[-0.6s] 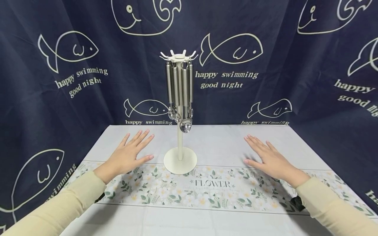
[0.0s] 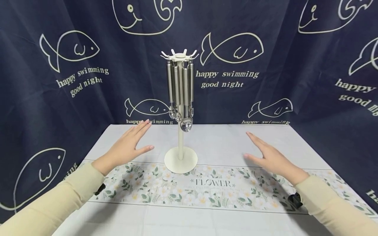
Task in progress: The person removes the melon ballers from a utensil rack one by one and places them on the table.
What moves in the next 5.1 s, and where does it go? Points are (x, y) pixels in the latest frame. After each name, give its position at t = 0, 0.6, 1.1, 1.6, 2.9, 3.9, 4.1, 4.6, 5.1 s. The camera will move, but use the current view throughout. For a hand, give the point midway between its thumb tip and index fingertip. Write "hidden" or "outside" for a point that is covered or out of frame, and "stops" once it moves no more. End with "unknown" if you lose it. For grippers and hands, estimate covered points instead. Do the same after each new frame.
right hand: (250, 143) (247, 137) (246, 132) (246, 128) (234, 118) (225, 110) (223, 106) (217, 101) (209, 94)

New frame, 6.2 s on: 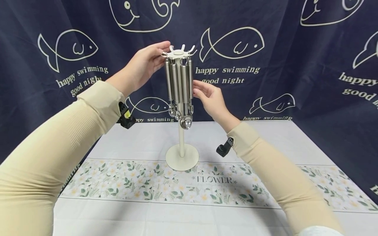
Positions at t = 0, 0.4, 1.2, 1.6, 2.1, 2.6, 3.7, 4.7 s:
stainless steel melon baller: hidden (192, 85) (192, 85) (194, 82) (196, 77) (202, 76) (209, 87) (213, 99)
right hand: (196, 85) (194, 85) (195, 83) (197, 82) (199, 79) (204, 81) (212, 91) (215, 103)

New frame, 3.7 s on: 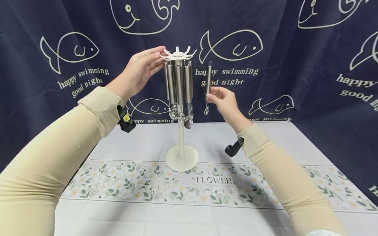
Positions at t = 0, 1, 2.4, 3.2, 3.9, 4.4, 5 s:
stainless steel melon baller: (209, 88) (213, 100) (213, 124) (210, 136) (211, 143) (211, 145) (210, 147)
right hand: (211, 92) (215, 104) (217, 126) (214, 137) (215, 144) (215, 146) (215, 147)

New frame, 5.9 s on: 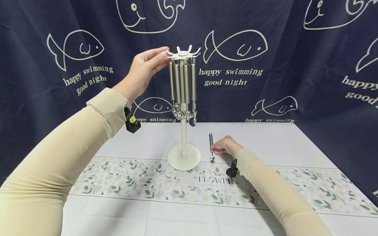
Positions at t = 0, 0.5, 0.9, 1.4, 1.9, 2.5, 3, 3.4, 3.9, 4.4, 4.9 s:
stainless steel melon baller: hidden hidden hidden hidden hidden hidden hidden hidden (195, 85) (198, 81) (203, 78)
right hand: (217, 148) (217, 148) (218, 144) (217, 134) (213, 119) (210, 106) (206, 94) (200, 85) (198, 83) (202, 80) (207, 80)

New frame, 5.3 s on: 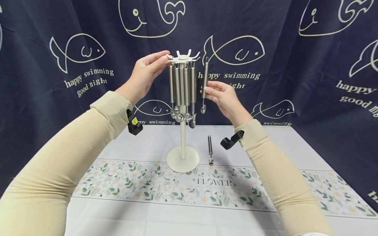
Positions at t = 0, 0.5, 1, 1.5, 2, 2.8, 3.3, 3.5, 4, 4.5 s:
stainless steel melon baller: (205, 85) (209, 91) (213, 99) (216, 106) (216, 117) (221, 132) (219, 141) (219, 143) (217, 147) (218, 149)
right hand: (208, 86) (213, 92) (216, 99) (219, 106) (220, 116) (224, 131) (222, 139) (222, 141) (221, 147) (222, 149)

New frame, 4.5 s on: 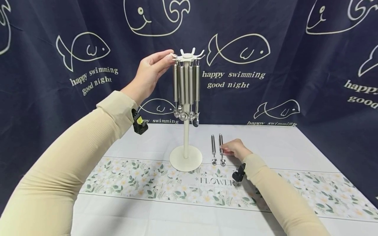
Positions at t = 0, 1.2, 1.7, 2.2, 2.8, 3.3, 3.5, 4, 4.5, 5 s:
right hand: (226, 148) (227, 147) (226, 148) (227, 144) (221, 138) (216, 129) (214, 125) (210, 111) (204, 96) (205, 89)

